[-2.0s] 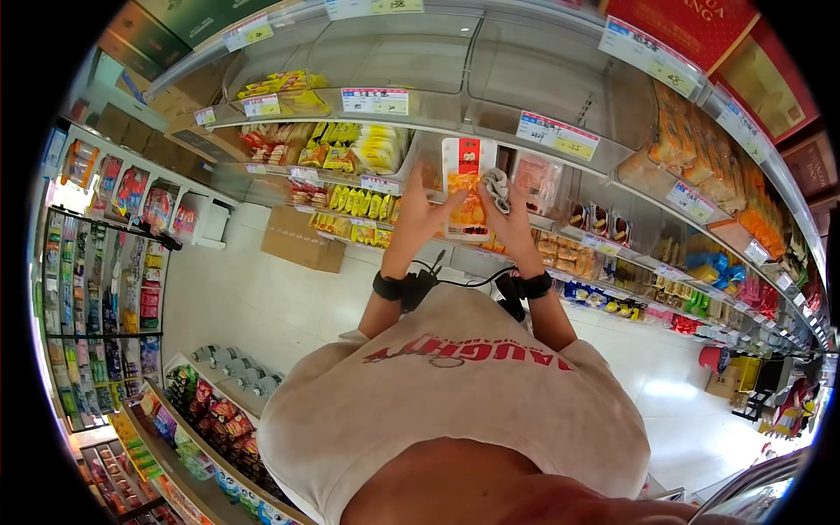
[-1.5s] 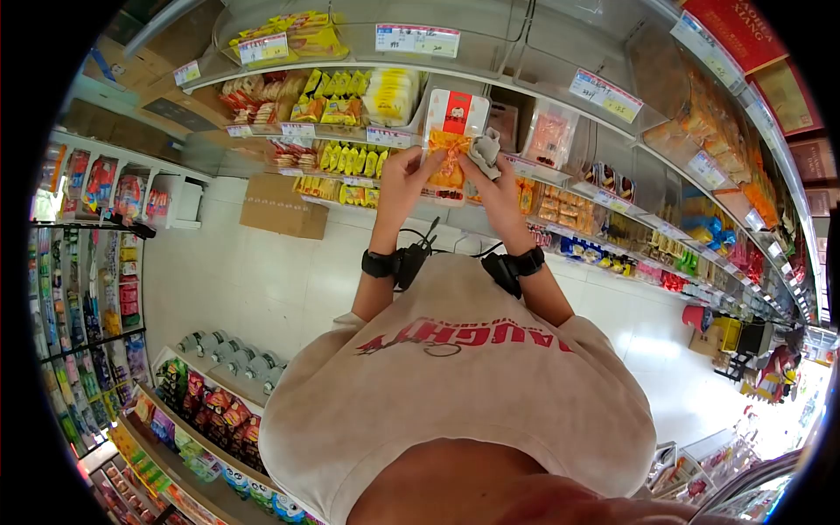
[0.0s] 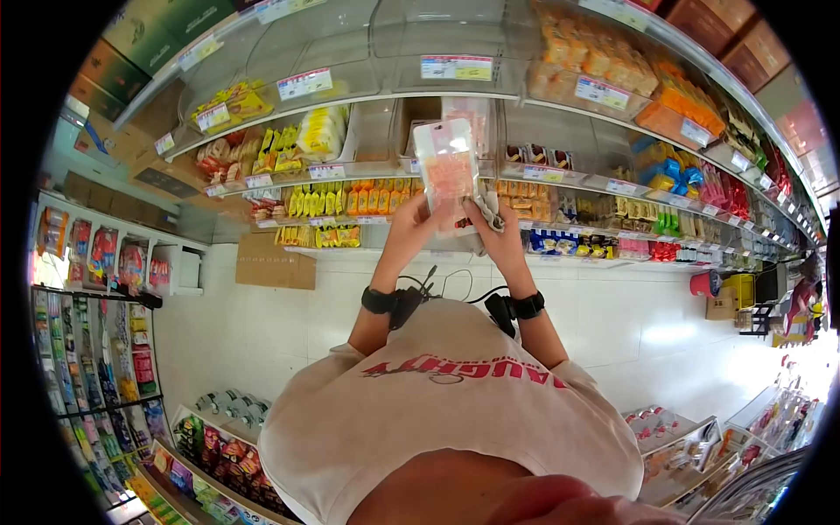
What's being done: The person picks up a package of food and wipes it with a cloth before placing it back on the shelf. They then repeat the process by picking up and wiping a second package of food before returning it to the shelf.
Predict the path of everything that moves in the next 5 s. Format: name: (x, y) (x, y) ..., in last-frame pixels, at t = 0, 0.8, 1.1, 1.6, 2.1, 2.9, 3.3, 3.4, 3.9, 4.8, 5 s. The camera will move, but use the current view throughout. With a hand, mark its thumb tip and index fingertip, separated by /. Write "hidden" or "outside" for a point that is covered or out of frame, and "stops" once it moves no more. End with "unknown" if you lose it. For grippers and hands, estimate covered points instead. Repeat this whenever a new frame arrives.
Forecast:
gray cloth: (490, 213) (585, 251) (565, 250) (479, 223) (429, 200) (477, 162) (465, 144) (464, 143) (457, 146) (457, 136) (457, 136)
white and orange food package: (448, 176) (548, 225) (543, 211) (444, 185) (429, 172) (445, 139) (463, 118) (462, 119) (465, 123) (465, 134) (465, 134)
left hand: (447, 206)/(448, 195) (544, 262)/(541, 250) (539, 241)/(530, 224) (440, 197)/(450, 202) (413, 215)/(411, 173) (436, 161)/(439, 142) (452, 144)/(460, 123) (453, 143)/(460, 123) (450, 146)/(448, 130) (438, 168)/(429, 158) (431, 163)/(426, 158)
right hand: (468, 207)/(467, 207) (570, 250)/(566, 244) (553, 250)/(557, 238) (468, 226)/(465, 220) (415, 194)/(414, 195) (467, 165)/(476, 157) (465, 153)/(467, 127) (463, 153)/(463, 129) (448, 156)/(449, 135) (448, 135)/(453, 127) (449, 137)/(453, 131)

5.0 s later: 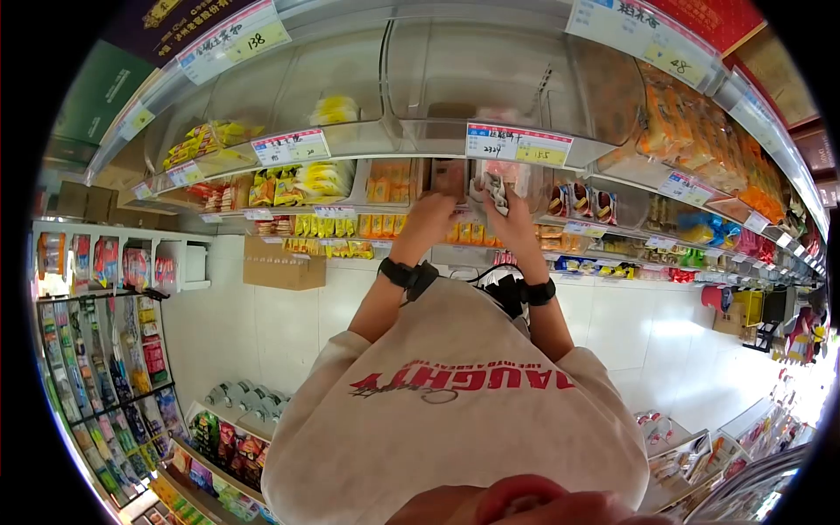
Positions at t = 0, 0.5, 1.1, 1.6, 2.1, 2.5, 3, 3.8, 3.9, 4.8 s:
gray cloth: (495, 192) (453, 206) (455, 205) (481, 192) (460, 206) (483, 194) (407, 249) (461, 249) (475, 259) (566, 320)
white and orange food package: (448, 180) (438, 180) (428, 190) (440, 199) (441, 189) (437, 194) (384, 197) (423, 233) (440, 245) (518, 328)
left hand: (460, 215)/(454, 206) (430, 204)/(432, 193) (408, 205)/(407, 195) (416, 199)/(415, 196) (409, 197)/(409, 185) (415, 212)/(402, 205) (380, 223)/(383, 187) (414, 235)/(415, 224) (426, 239)/(426, 231) (527, 323)/(513, 292)
right hand: (485, 194)/(490, 181) (443, 216)/(446, 188) (457, 214)/(447, 189) (474, 202)/(480, 183) (442, 202)/(439, 178) (448, 196)/(454, 192) (400, 241)/(400, 205) (444, 249)/(445, 231) (450, 267)/(452, 252) (546, 326)/(545, 313)

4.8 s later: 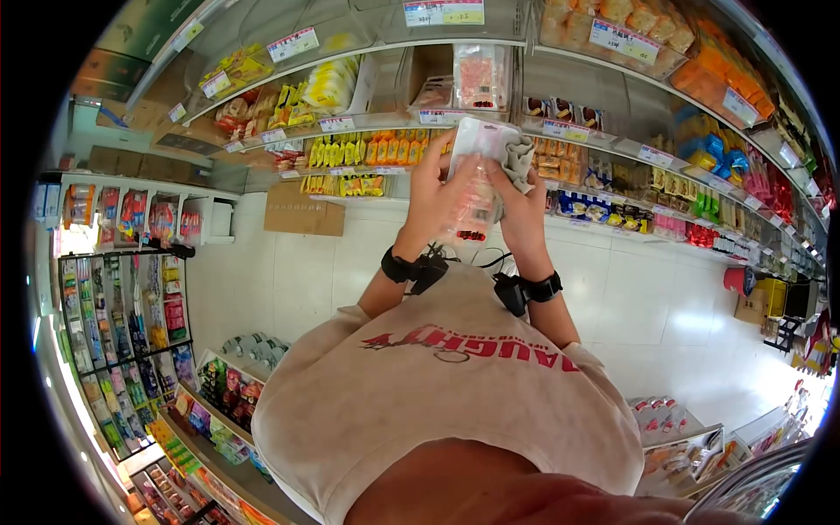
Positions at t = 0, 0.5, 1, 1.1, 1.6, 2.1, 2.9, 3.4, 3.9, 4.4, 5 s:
gray cloth: (518, 163) (473, 149) (471, 145) (474, 149) (428, 151) (419, 144) (493, 113) (479, 109) (468, 107) (472, 119) (465, 123)
white and orange food package: (475, 181) (429, 164) (438, 149) (445, 137) (409, 131) (386, 123) (448, 108) (477, 78) stops
left hand: (475, 161)/(460, 132) (412, 146)/(389, 116) (399, 142)/(369, 112) (409, 147)/(393, 112) (391, 137)/(402, 144) (379, 149)/(375, 122) (435, 112)/(430, 104) (464, 81)/(446, 56) (349, 132)/(335, 104) (282, 212)/(261, 191) (325, 190)/(325, 172)
right hand: (495, 164)/(496, 156) (445, 155)/(446, 146) (444, 152)/(450, 142) (447, 153)/(452, 142) (412, 161)/(419, 152) (414, 133)/(417, 136) (472, 113)/(486, 104) (480, 123)/(468, 94) (471, 117)/(461, 91) (468, 123)/(462, 96) (464, 131)/(460, 103)

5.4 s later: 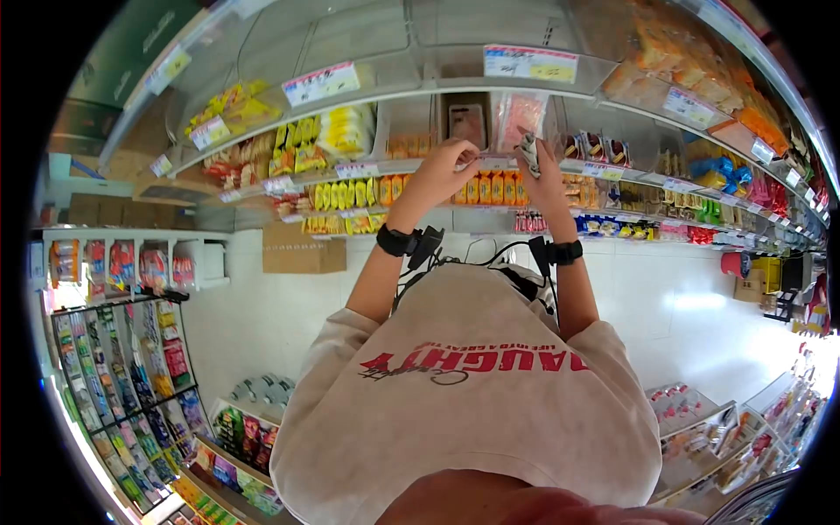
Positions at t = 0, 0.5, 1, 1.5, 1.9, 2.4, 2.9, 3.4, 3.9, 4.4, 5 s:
gray cloth: (529, 152) (485, 151) (555, 129) (495, 164) (438, 224) (423, 205) (478, 272) (631, 261) (656, 275) (638, 296) (560, 299)
white and orange food package: (466, 125) (469, 127) (464, 130) (420, 175) (394, 179) (440, 217) (477, 193) (603, 233) (603, 293) (597, 278) (527, 230)
left hand: (479, 166)/(477, 151) (469, 163)/(466, 153) (462, 128)/(454, 118) (378, 166)/(374, 159) (367, 194)/(393, 177) (393, 215)/(425, 199) (419, 217)/(462, 191) (610, 277)/(606, 234) (614, 314)/(616, 280) (604, 306)/(599, 290) (542, 259)/(553, 247)
right hand: (518, 158)/(525, 137) (495, 167)/(489, 134) (537, 123)/(540, 108) (474, 171)/(475, 160) (438, 221)/(423, 196) (420, 200)/(422, 171) (474, 287)/(466, 249) (618, 255)/(638, 227) (649, 268)/(641, 254) (626, 297)/(621, 294) (544, 301)/(570, 264)

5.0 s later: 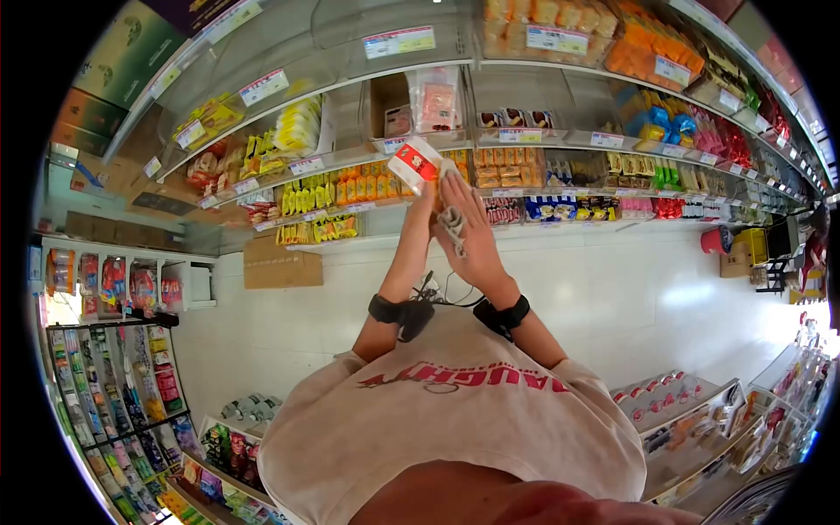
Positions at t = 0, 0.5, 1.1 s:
gray cloth: (450, 220) (405, 183) (426, 161)
white and orange food package: (427, 177) (341, 181) (397, 162)
left hand: (424, 185)/(448, 184) (347, 191)/(354, 189) (384, 178)/(386, 178)
right hand: (437, 227)/(448, 182) (387, 191)/(393, 185) (408, 161)/(417, 169)

